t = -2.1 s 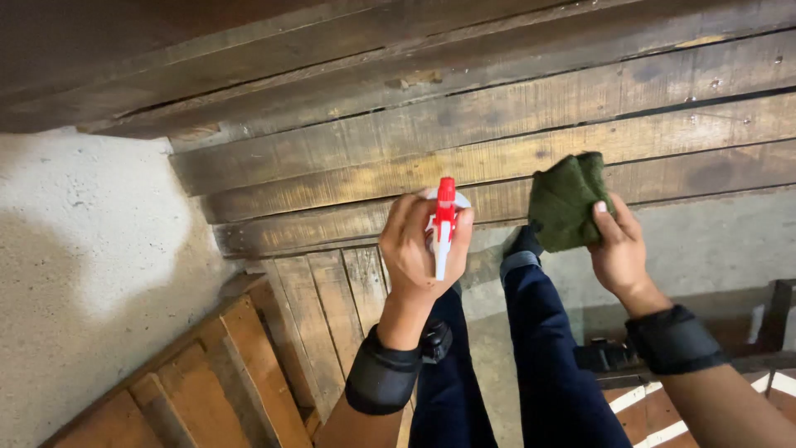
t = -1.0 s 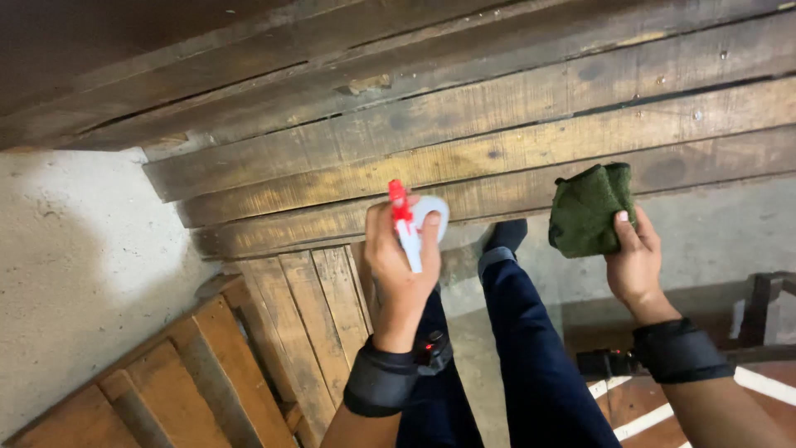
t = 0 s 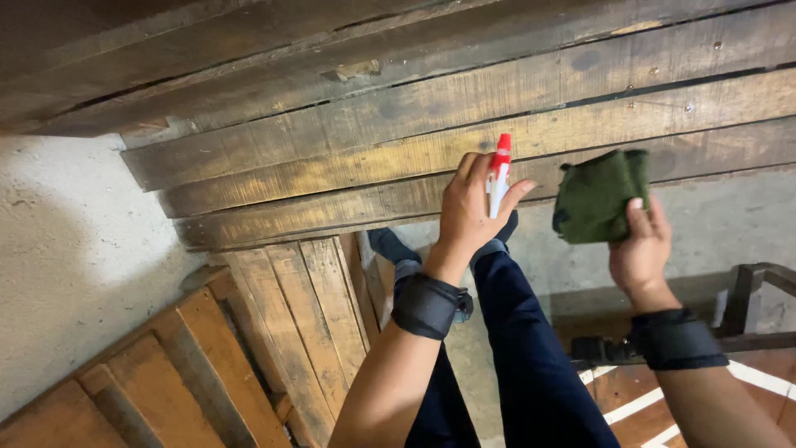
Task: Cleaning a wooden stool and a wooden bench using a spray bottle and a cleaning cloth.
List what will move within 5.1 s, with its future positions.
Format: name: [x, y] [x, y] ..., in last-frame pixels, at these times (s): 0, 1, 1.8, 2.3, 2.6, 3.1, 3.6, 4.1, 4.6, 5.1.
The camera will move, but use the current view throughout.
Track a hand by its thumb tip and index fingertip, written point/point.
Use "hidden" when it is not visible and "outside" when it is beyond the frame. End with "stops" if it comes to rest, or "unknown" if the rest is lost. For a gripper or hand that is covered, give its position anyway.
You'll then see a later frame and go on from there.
white spray bottle with red nozzle: [498, 178] [327, 303] [297, 297] [325, 309] [324, 318] [275, 324] [220, 277] [283, 171] [132, 196] [78, 225]
dark green cleaning cloth: [599, 195] [448, 62] [558, 21] [713, 24] outside outside [398, 104] [537, 188] [499, 174] [491, 165]
left hand: [530, 185]/[499, 170] [344, 301]/[325, 280] [312, 297]/[291, 276] [343, 306]/[320, 285] [340, 314]/[319, 292] [288, 322]/[267, 300] [253, 272]/[197, 227] [317, 176]/[271, 160] [150, 187]/[125, 152] [71, 207]/[56, 186]
right hand: [637, 203]/[627, 186] [461, 55]/[475, 39] outside [767, 48]/[739, 11] [553, 12]/outside [297, 61]/[307, 7] [420, 122]/[425, 98] [558, 198]/[556, 175] [521, 185]/[521, 161] [514, 175]/[513, 149]

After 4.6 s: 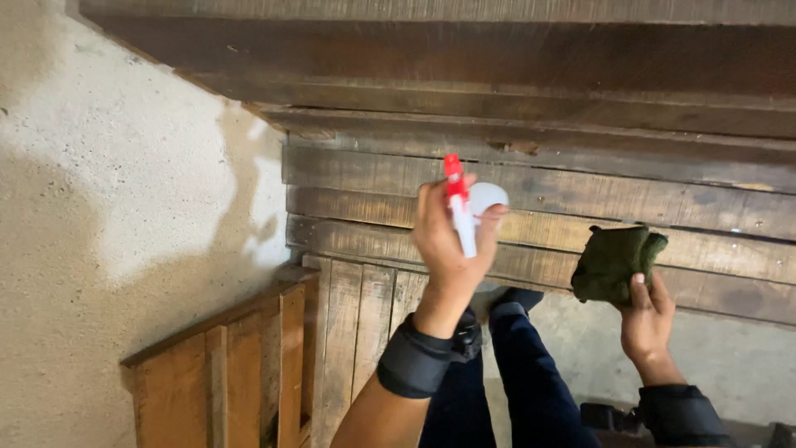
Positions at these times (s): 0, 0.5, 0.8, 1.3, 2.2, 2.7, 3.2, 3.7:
white spray bottle with red nozzle: [468, 204] [412, 211] [464, 227] [326, 189] [342, 290] [313, 315] [306, 332] [322, 340]
dark green cleaning cloth: [616, 264] [610, 256] [597, 250] [589, 244] [729, 52] [363, 58] [286, 53] [526, 31]
left hand: [507, 204]/[466, 174] [435, 199]/[399, 180] [509, 235]/[460, 202] [328, 173]/[308, 170] [347, 284]/[327, 267] [315, 309]/[301, 293] [308, 326]/[294, 310] [328, 336]/[311, 316]
right hand: [640, 277]/[634, 259] [635, 268]/[630, 249] [622, 259]/[618, 240] [614, 250]/[609, 233] [657, 81]/[711, 56] [370, 110]/[344, 89] [300, 76]/[275, 47] [527, 88]/[531, 96]

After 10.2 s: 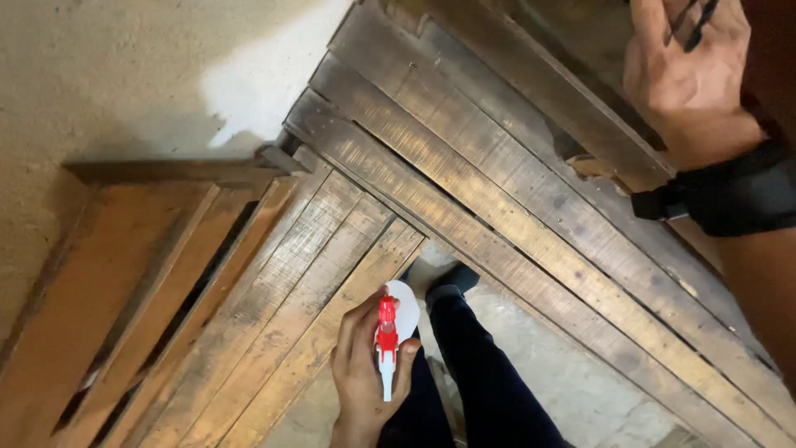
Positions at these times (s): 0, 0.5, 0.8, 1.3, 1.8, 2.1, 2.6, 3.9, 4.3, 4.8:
white spray bottle with red nozzle: [392, 330] [375, 332] [372, 331] [371, 332] [396, 327] [423, 318] [502, 287] [605, 256] [590, 274] [578, 277]
dark green cleaning cloth: [692, 17] [645, 15] [620, 14] [582, 12] [658, 137] [714, 191] [650, 279] [584, 344] [581, 342] [573, 342]
left hand: [417, 332]/[387, 299] [406, 334]/[369, 303] [402, 330]/[365, 301] [399, 336]/[366, 303] [422, 335]/[394, 298] [446, 332]/[423, 293] [527, 298]/[505, 252] [637, 277]/[616, 236] [620, 295]/[587, 263] [600, 298]/[579, 254]
right hand: [661, 40]/outside outside outside [577, 66]/[554, 34] [657, 178]/[632, 146] [705, 229]/[680, 197] [666, 311]/[665, 287] [594, 371]/[598, 344] [593, 367]/[595, 340] [585, 366]/[587, 341]

